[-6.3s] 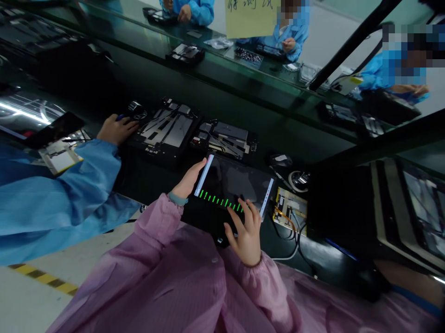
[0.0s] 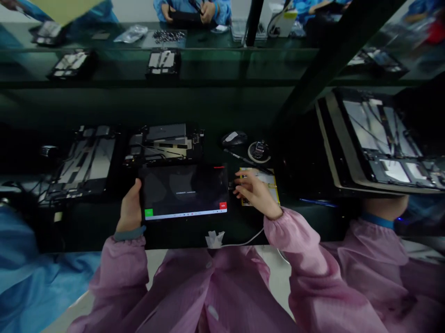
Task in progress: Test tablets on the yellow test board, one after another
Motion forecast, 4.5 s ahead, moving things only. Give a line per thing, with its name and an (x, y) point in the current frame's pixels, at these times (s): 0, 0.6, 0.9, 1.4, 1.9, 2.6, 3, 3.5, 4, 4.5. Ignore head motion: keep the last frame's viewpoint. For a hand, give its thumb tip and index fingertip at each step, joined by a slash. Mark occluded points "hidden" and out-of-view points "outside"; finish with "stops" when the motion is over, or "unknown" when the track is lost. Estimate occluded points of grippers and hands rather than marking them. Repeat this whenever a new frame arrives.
small black test plug: (234, 187) (232, 186) (232, 189) (233, 185) (232, 187) (233, 187) (233, 190) (245, 187) hidden hidden
left hand: (139, 182)/(149, 178) (144, 176)/(156, 174) (143, 176)/(156, 174) (143, 175)/(157, 174) (142, 175)/(156, 174) (144, 176)/(157, 176) (145, 176)/(157, 176) (142, 176)/(155, 176) stops
right hand: (235, 187)/(235, 179) (230, 186)/(236, 193) (229, 186)/(235, 190) (229, 189)/(232, 180) (229, 190)/(230, 186) (232, 186)/(229, 187) (232, 190)/(229, 190) (244, 188)/(241, 186) (143, 237)/(136, 220) (191, 238)/(183, 229)

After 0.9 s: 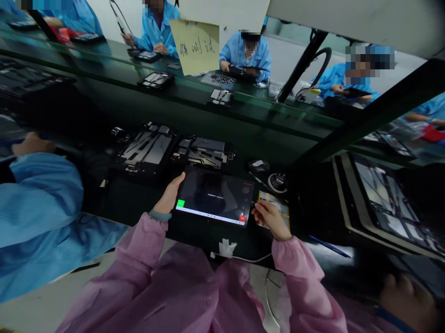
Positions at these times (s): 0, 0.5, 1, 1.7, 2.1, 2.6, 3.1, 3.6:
small black test plug: (254, 206) (255, 204) (252, 205) (253, 206) (254, 209) (263, 209) hidden hidden
right hand: (254, 203)/(255, 209) (252, 206)/(253, 200) (250, 207)/(251, 204) (253, 205)/(249, 205) (253, 208)/(250, 208) (262, 210)/(259, 208) (176, 223)/(176, 206) (212, 239)/(208, 228)

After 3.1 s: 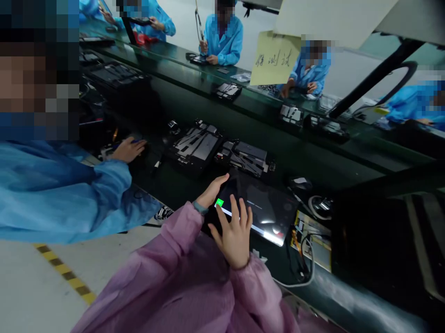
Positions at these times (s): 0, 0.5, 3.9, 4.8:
black tablet with open back: (256, 207) (254, 208) (241, 206) (241, 205)
black and yellow power lead: (298, 252) (298, 252) (313, 248) (331, 276)
left hand: (231, 174)/(236, 179) (231, 175)/(235, 180) (225, 182)/(231, 187) (226, 181)/(232, 183)
right hand: (217, 223)/(220, 207) (246, 250)/(245, 238) (303, 261)/(301, 254) (358, 311)/(347, 299)

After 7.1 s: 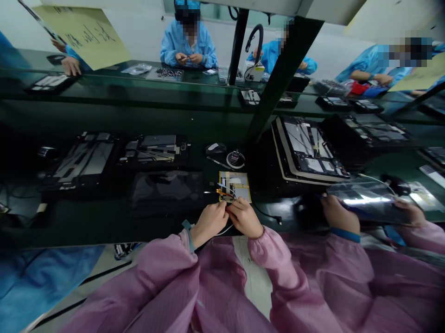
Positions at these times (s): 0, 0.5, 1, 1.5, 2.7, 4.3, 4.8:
black tablet with open back: (168, 191) (168, 191) (168, 191) (168, 191) (161, 194) (132, 115) (132, 115)
black tablet with open back: (154, 149) (154, 149) (154, 149) (154, 149) (154, 149) (155, 148) (166, 169)
left hand: (223, 211)/(225, 210) (216, 190)/(219, 182) (213, 185)/(215, 184) (214, 184)/(217, 183) (110, 204)/(118, 195) (149, 164)/(154, 158) (152, 191)/(159, 185)
right hand: (227, 211)/(226, 214) (239, 190)/(234, 192) (223, 187)/(225, 182) (222, 185)/(224, 179) (204, 192)/(197, 187) (189, 123)/(192, 125) (196, 168)/(203, 161)

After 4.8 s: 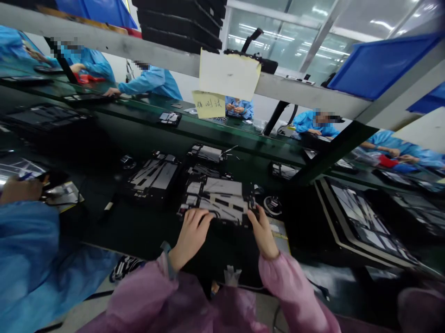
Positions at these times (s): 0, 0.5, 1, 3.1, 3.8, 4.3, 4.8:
black tablet with open back: (217, 202) (211, 240) (215, 237) (217, 229) (212, 234) (215, 240) (206, 214)
left hand: (207, 221)/(214, 216) (221, 258)/(222, 231) (189, 252)/(184, 227) (200, 206)/(197, 206) (188, 265)/(184, 226) (181, 256)/(187, 229) (260, 242)/(261, 239)
right hand: (248, 209)/(250, 202) (234, 242)/(232, 228) (251, 239)/(244, 235) (254, 220)/(248, 219) unknown

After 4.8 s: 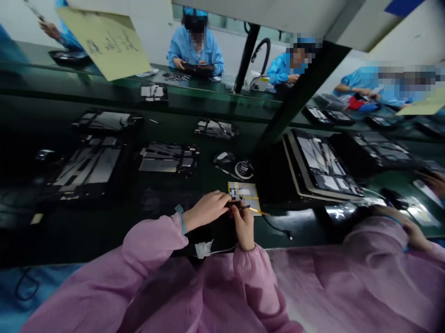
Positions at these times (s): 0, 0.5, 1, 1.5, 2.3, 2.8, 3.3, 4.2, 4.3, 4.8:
black and yellow power lead: (266, 219) (266, 219) (266, 219) (266, 219) (266, 219) (266, 219) (266, 219) (251, 214) (252, 214) (231, 204)
left hand: (228, 209)/(230, 205) (221, 197)/(224, 194) (227, 199)/(229, 197) (227, 199)/(227, 202) (226, 201)/(227, 202) (227, 199)/(227, 202) (228, 198)/(230, 195) (239, 227)/(242, 224) (239, 228)/(242, 225) (224, 211)/(226, 213)
right hand: (234, 205)/(231, 202) (247, 199)/(242, 194) (236, 196)/(232, 193) (239, 199)/(235, 196) (235, 203)/(236, 203) (236, 203)/(230, 199) (243, 198)/(237, 195) (265, 223)/(262, 224) (265, 222)/(262, 222) (238, 212)/(232, 217)

